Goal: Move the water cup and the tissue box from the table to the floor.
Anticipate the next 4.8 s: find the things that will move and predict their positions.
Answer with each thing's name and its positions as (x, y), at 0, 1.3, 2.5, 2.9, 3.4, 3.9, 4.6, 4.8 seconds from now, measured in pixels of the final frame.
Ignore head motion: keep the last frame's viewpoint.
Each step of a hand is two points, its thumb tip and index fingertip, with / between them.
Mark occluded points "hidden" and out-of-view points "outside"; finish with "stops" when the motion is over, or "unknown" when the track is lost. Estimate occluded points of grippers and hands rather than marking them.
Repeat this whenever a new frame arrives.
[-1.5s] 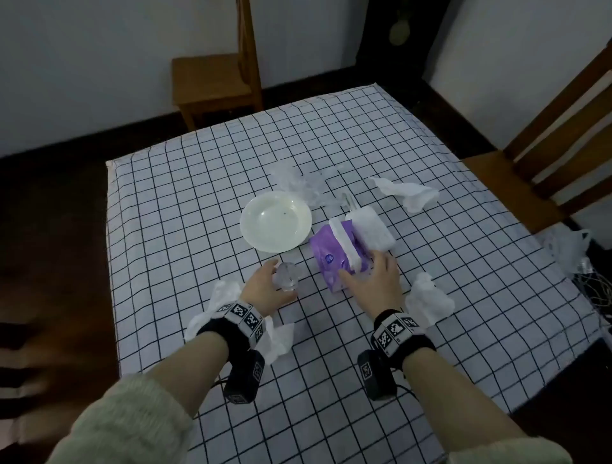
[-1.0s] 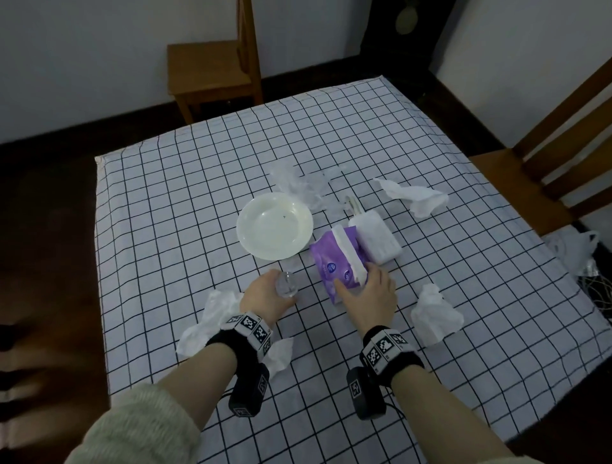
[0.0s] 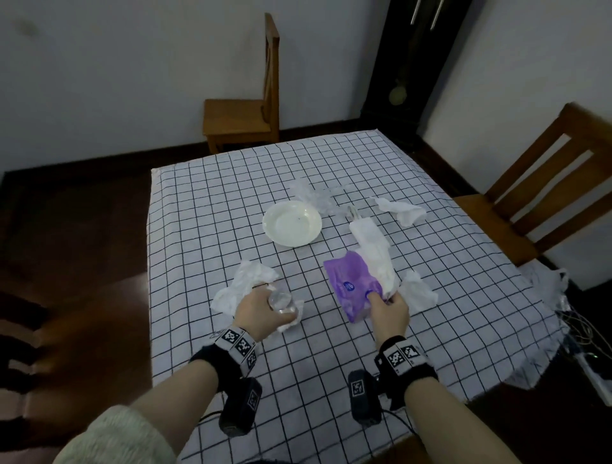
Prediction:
purple tissue pack: (358, 281) outside hidden hidden hidden hidden outside outside
left hand: (296, 307)/(279, 318) outside unknown
right hand: (370, 293)/(372, 295) outside unknown

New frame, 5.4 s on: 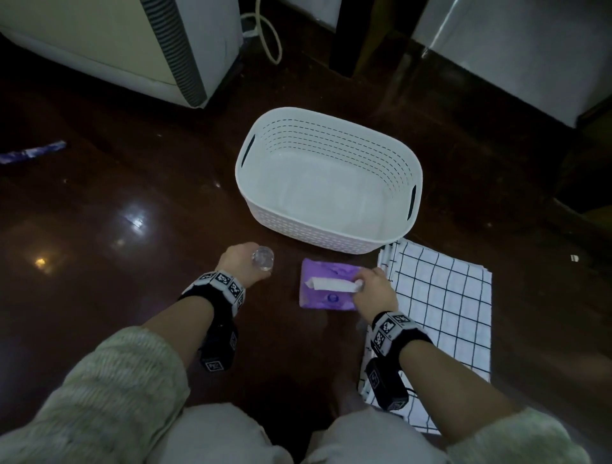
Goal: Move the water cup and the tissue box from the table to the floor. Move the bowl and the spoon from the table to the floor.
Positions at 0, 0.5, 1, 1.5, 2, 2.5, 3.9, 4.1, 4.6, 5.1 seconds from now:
small clear cup: (263, 258) (289, 264) (294, 266) (291, 267) (307, 258) (307, 258) hidden hidden hidden hidden
left hand: (271, 268)/(260, 261) (290, 272)/(282, 266) (292, 276)/(286, 266) (292, 288)/(282, 256) (263, 272)/(259, 260) unknown
right hand: (359, 285)/(355, 282) (359, 294)/(361, 277) (358, 299)/(363, 272) (362, 299)/(363, 270) (409, 300)/(406, 292) unknown

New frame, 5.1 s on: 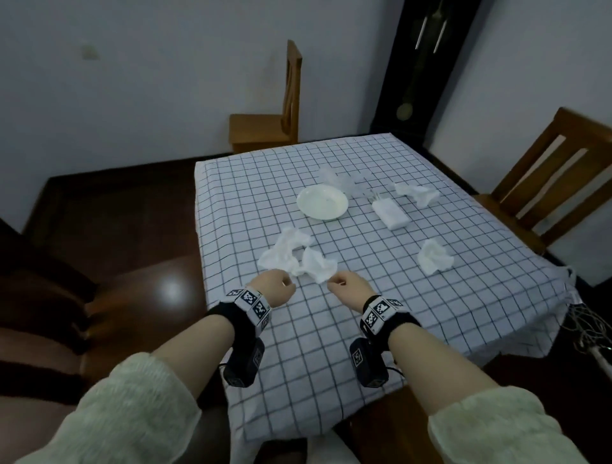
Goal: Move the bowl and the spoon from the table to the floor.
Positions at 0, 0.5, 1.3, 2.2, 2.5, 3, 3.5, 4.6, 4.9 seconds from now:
white shallow bowl: (322, 202) (322, 202) (323, 202) (284, 246) (217, 310) outside outside hidden hidden
white rectangular case with loop: (390, 212) (390, 212) (386, 210) (361, 261) (310, 304) (237, 406) outside hidden hidden
left hand: (294, 283)/(289, 292) (324, 212)/(319, 217) (316, 218)/(313, 222) (257, 265)/(256, 265) (189, 341)/(187, 338) outside outside unknown
right hand: (328, 284)/(328, 288) (366, 221)/(371, 208) (378, 224)/(401, 213) (343, 274)/(368, 274) (295, 327)/(322, 312) (226, 446)/(256, 397) outside unknown

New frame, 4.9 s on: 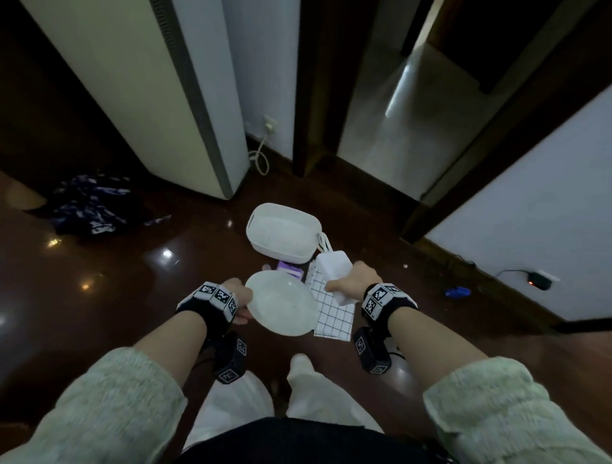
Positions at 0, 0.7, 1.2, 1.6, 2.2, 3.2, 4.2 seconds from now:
white shallow bowl: (282, 302) (164, 280) (217, 276) (227, 280) (235, 275) (241, 275) (238, 269)
white rectangular case with loop: (337, 270) (235, 276) (278, 279) (275, 298) (274, 291) (275, 291) (270, 289)
left hand: (246, 301)/(251, 302) (131, 277)/(135, 278) (189, 279)/(192, 279) (208, 281)/(211, 282) (222, 276)/(221, 276) (231, 283)/(230, 283) (229, 256)/(228, 258)
right hand: (324, 287)/(348, 274) (224, 293)/(256, 277) (269, 294)/(291, 284) (271, 310)/(284, 301) (274, 302)/(278, 282) (278, 301)/(282, 285) (289, 274)/(291, 264)

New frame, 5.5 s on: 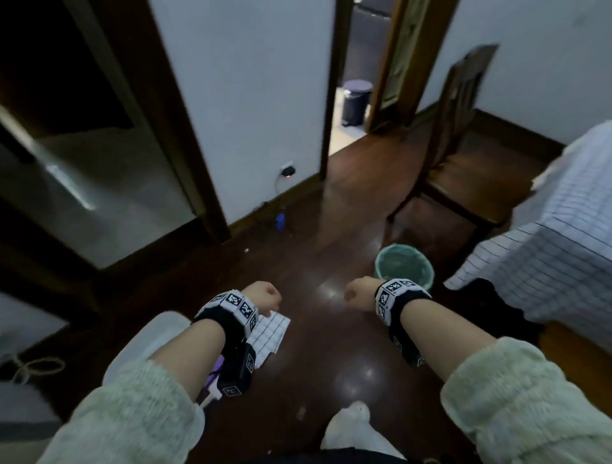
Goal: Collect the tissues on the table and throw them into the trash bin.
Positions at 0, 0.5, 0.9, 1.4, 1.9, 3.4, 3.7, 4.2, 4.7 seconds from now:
small crumpled white tissue: hidden outside outside outside outside (606, 186) (603, 180) outside hidden
left hand: (277, 295)/(281, 301) (452, 262)/(450, 267) (499, 228)/(498, 235) (557, 190)/(553, 197) outside outside outside outside outside
right hand: (347, 302)/(346, 302) (488, 282)/(482, 282) (542, 259)/(534, 260) (579, 227)/(575, 233) outside outside outside outside outside

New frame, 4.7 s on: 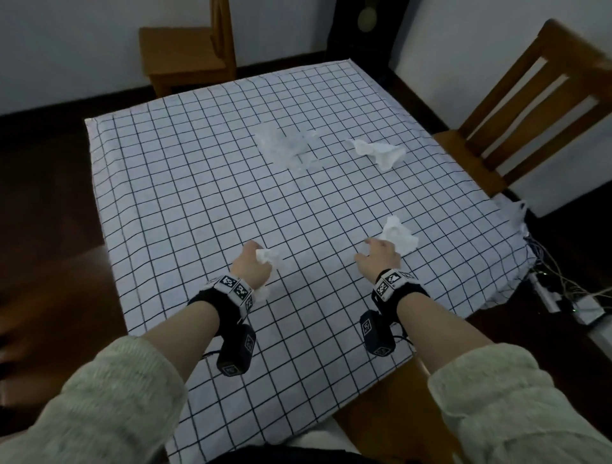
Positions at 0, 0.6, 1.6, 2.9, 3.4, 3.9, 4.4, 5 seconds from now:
large crumpled white tissue: (268, 264) (291, 244) hidden hidden hidden hidden hidden hidden
rounded crumpled white tissue: (398, 235) (388, 225) (368, 178) hidden hidden hidden hidden hidden
long twisted white tissue: (381, 153) (381, 153) (370, 158) (331, 201) (279, 267) (230, 395) outside outside
translucent plastic wrapper: (286, 148) (286, 148) (291, 154) (291, 190) (288, 246) (225, 463) outside outside
left hand: (267, 261)/(262, 253) (301, 211)/(293, 227) (297, 171)/(292, 171) (283, 203)/(278, 197) (284, 268)/(273, 248) (218, 409)/(220, 404) outside outside
right hand: (360, 255)/(366, 241) (382, 237)/(381, 235) (371, 184)/(372, 165) (350, 203)/(354, 204) (288, 283)/(298, 284) (227, 435)/(233, 409) outside outside

